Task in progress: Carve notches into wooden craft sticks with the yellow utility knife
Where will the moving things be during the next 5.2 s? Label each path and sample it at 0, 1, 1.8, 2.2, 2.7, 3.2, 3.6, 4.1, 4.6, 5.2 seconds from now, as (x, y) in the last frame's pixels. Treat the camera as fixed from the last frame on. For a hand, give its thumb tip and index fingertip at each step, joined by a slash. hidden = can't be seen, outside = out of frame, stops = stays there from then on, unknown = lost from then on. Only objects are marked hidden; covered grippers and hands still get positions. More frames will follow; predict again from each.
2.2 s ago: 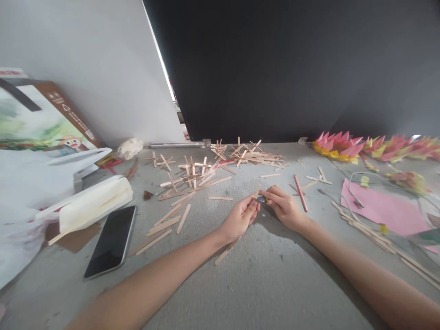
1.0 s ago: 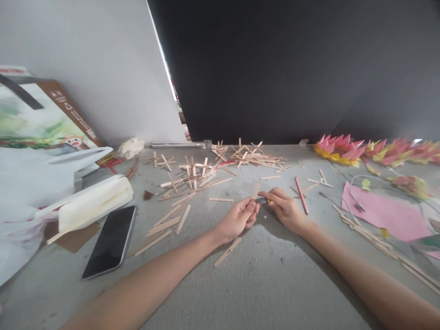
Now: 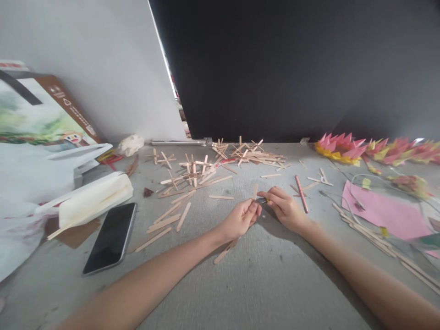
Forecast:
wooden craft stick: (254, 195) (256, 196) (256, 197) (254, 196) (257, 199) (257, 200) (255, 201) (257, 201) stops
left hand: (260, 203)/(258, 216) (259, 204)/(261, 216) (262, 214)/(262, 201) (259, 213)/(259, 197) (260, 215)/(258, 194) (259, 219)/(257, 195) (258, 217)/(255, 192) (257, 215)/(255, 190) (259, 215)/(257, 191) (261, 214)/(259, 191)
right hand: (268, 203)/(255, 196) (274, 197)/(265, 196) (256, 203)/(262, 215) (258, 202)/(257, 206) (259, 201)/(270, 212) (259, 202)/(264, 211) (261, 206)/(265, 215) (261, 205)/(268, 215) (265, 211)/(266, 217) (266, 213)/(265, 215)

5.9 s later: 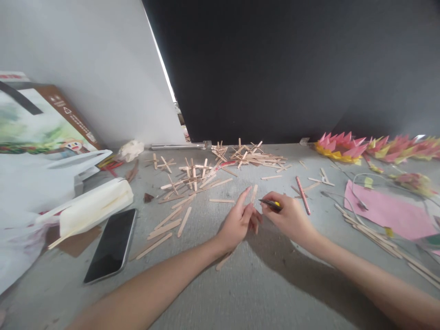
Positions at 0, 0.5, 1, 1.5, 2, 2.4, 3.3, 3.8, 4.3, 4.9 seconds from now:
yellow and black utility knife: (272, 204) (264, 202) (264, 202) (264, 204) (265, 204) (265, 205) (261, 204) (255, 200) (253, 202) (251, 203)
wooden craft stick: (253, 197) (252, 195) (256, 196) (257, 198) (258, 200) (258, 199) (247, 194) (246, 190) (244, 197) (246, 196)
left hand: (255, 202)/(252, 189) (253, 200)/(252, 207) (254, 202)/(253, 208) (256, 203)/(258, 215) (258, 203)/(257, 218) (259, 204)/(257, 218) (254, 204)/(247, 203) (244, 196)/(242, 204) (245, 201)/(246, 204) (242, 199)/(244, 204)
right hand: (265, 207)/(263, 210) (267, 203)/(257, 201) (268, 203)/(258, 201) (267, 204)/(257, 203) (267, 206)/(259, 206) (267, 206)/(260, 206) (271, 210)/(263, 208) (268, 210)/(255, 201) (266, 215)/(255, 196) (265, 219)/(252, 202)

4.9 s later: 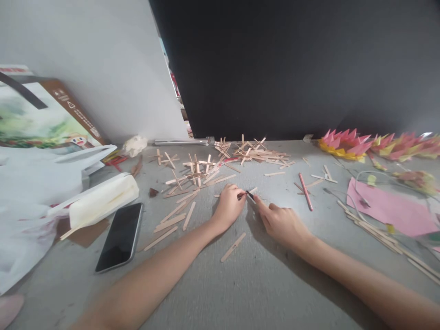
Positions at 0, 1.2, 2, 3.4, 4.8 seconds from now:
yellow and black utility knife: (253, 198) (257, 201) (254, 199) (272, 184) (275, 186)
wooden craft stick: (248, 192) (249, 191) (249, 192) (252, 193) (257, 197)
left hand: (245, 194)/(247, 200) (245, 194)/(246, 200) (245, 194)/(246, 200) (249, 194)/(250, 197) (256, 199)/(257, 198)
right hand: (267, 214)/(255, 198) (269, 219)/(253, 201) (268, 216)/(255, 196) (274, 194)/(268, 178) (267, 193)/(268, 195)

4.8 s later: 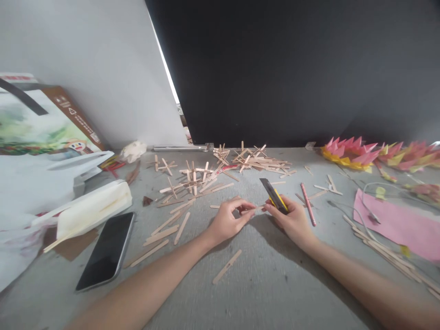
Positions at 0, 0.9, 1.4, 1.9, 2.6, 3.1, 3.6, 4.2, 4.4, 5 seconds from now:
yellow and black utility knife: (275, 197) (269, 211) (269, 213) (268, 213) (268, 213) (269, 214) (269, 211) stops
left hand: (254, 212)/(256, 210) (253, 208)/(255, 216) (257, 215)/(258, 223) (255, 215)/(259, 221) (255, 215)/(259, 220) (256, 214)/(259, 223) (256, 213)/(259, 222) (256, 211)/(258, 220) stops
right hand: (267, 205)/(267, 206) (274, 212)/(260, 205) (274, 214)/(259, 206) (273, 214)/(258, 205) (273, 214)/(258, 206) (274, 214)/(258, 206) (273, 213)/(258, 205) stops

